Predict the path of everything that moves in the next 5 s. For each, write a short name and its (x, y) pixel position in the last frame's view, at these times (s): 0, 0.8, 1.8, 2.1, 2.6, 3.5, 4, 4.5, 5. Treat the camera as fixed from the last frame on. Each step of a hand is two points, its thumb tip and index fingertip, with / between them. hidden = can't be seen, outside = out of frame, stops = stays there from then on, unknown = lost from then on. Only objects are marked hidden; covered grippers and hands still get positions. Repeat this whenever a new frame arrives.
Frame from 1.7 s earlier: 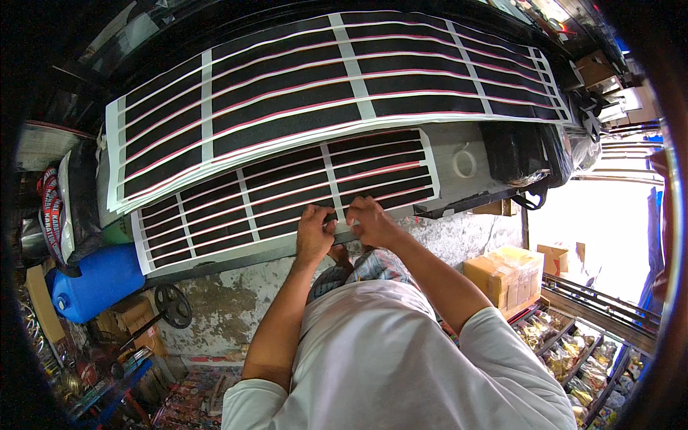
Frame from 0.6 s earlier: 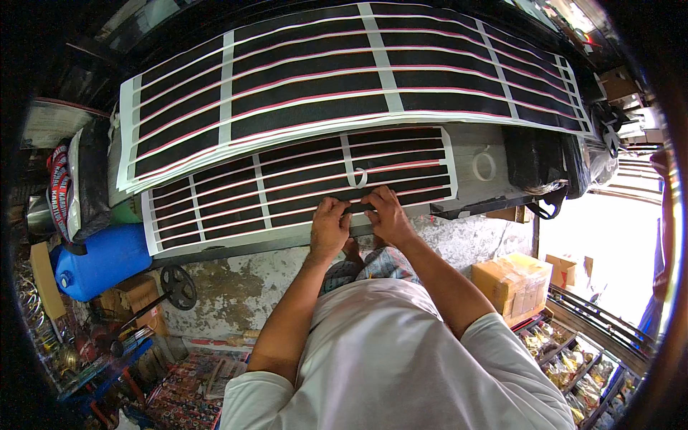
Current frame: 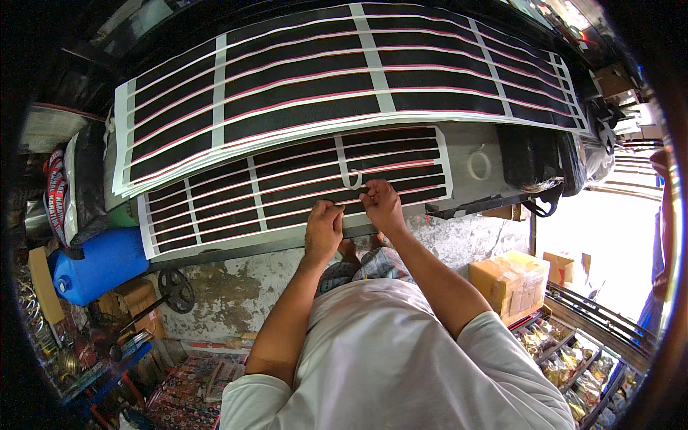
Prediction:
strip of white masking tape: (354, 180) (340, 175) (339, 173) (341, 184) (346, 183) stops
right hand: (361, 197)/(367, 186) (345, 201)/(350, 180) (345, 187)/(348, 180) (353, 196)/(352, 192) (347, 199)/(350, 171) (355, 232)/(352, 215) (354, 241)/(351, 222) (357, 226)/(355, 213) (353, 235)/(353, 218)

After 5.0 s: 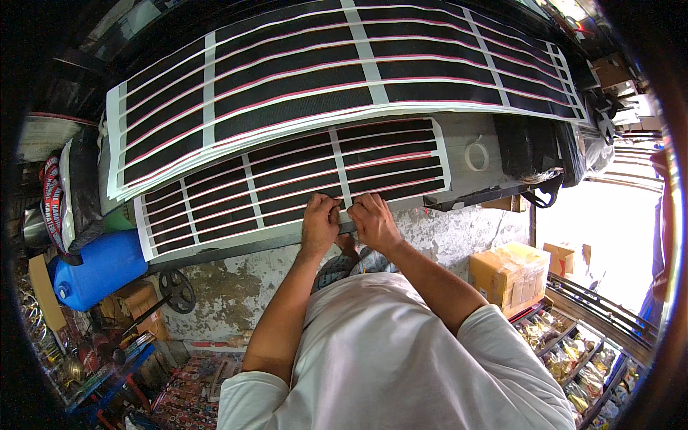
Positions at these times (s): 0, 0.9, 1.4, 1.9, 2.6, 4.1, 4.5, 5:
left hand: (336, 209)/(336, 202) (337, 209)/(337, 202) (337, 208)/(338, 200) (337, 210)/(340, 201) (279, 236)/(269, 217) (294, 218)/(290, 213) (320, 213)/(317, 208) (336, 209)/(334, 203)
right hand: (351, 230)/(351, 212) (360, 223)/(358, 221) (361, 204)/(357, 195) (366, 204)/(356, 198) (371, 208)/(359, 199) (367, 205)/(358, 199) (370, 206)/(359, 198) (360, 206)/(353, 195)

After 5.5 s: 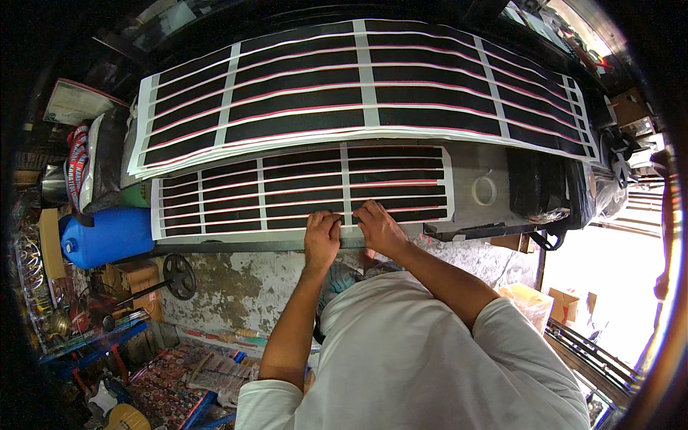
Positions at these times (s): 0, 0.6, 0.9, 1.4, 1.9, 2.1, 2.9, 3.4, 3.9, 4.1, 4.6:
left hand: (338, 223)/(337, 216) (340, 226)/(338, 220) (339, 222)/(341, 214) (348, 226)/(346, 214) (347, 226)/(345, 213) (348, 228)/(347, 213) (281, 224)/(272, 208) (289, 239)/(272, 219) (359, 244)/(346, 217) (343, 228)/(340, 214) (349, 221)/(347, 217)
right hand: (365, 226)/(356, 215) (369, 230)/(356, 218) (368, 227)/(357, 215) (367, 226)/(358, 215) (365, 225)/(357, 213) (364, 224)/(358, 203) (379, 226)/(370, 210) (394, 223)/(387, 208) (400, 224)/(395, 208) stops

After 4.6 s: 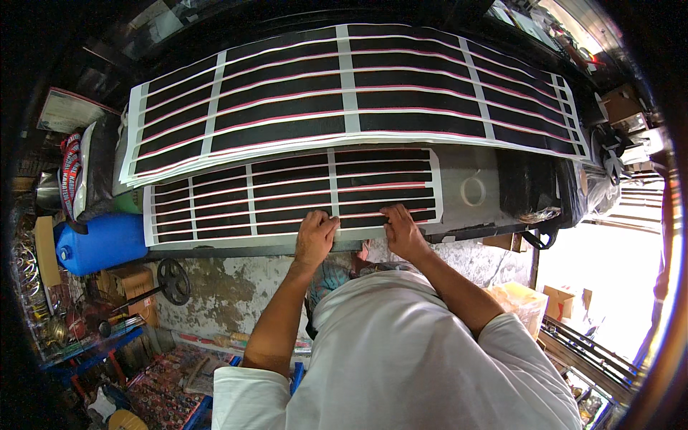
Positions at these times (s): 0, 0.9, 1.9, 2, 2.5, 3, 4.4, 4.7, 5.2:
left hand: (338, 224)/(336, 221) (263, 233)/(250, 216) (265, 229)/(263, 223) (266, 230)/(266, 223) (296, 231)/(293, 220) (314, 218)/(316, 206) (326, 215)/(328, 206) stops
right hand: (391, 224)/(384, 210) (386, 219)/(381, 207) (378, 217)/(373, 207) (377, 218)/(372, 207) (372, 216)/(367, 206) (349, 214)/(342, 202) (354, 222)/(345, 210) stops

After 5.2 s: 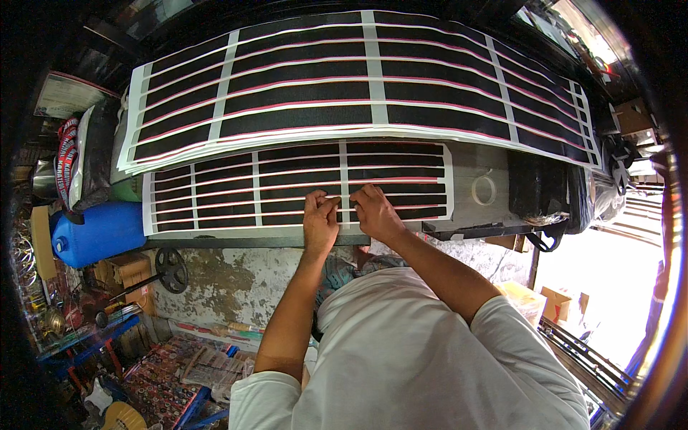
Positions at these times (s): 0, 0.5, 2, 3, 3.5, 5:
left hand: (332, 207)/(335, 197) (332, 206)/(334, 199) (342, 209)/(343, 200) (335, 210)/(340, 199) (345, 212)/(344, 196) (285, 210)/(266, 189)
right hand: (360, 214)/(354, 202) (357, 208)/(354, 198) (366, 214)/(357, 199) (364, 214)/(356, 198) (365, 209)/(359, 199) (402, 194)/(402, 184)

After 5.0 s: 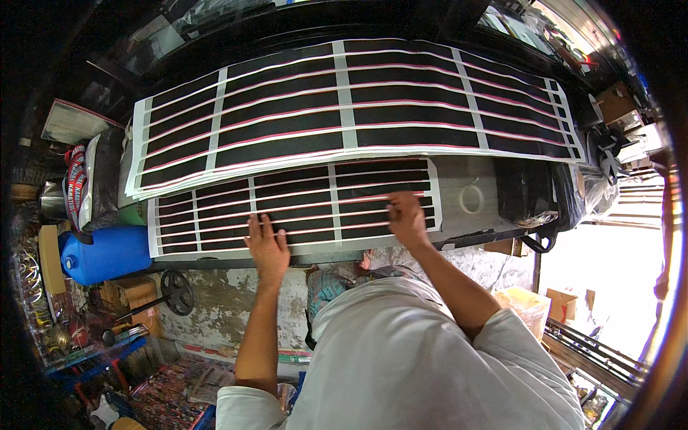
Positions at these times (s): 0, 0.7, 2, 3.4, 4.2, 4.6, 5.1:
left hand: (282, 231)/(264, 212) (266, 229)/(256, 216) (332, 239)/(324, 221) (338, 234)/(328, 216) (335, 231)/(326, 215) (277, 223)/(264, 208) (300, 232)/(285, 212)
right hand: (392, 209)/(391, 200) (423, 197)/(431, 197) (380, 221)/(372, 210) (356, 230)/(346, 215) (356, 232)/(346, 215) (361, 224)/(354, 211) (373, 229)/(366, 212)

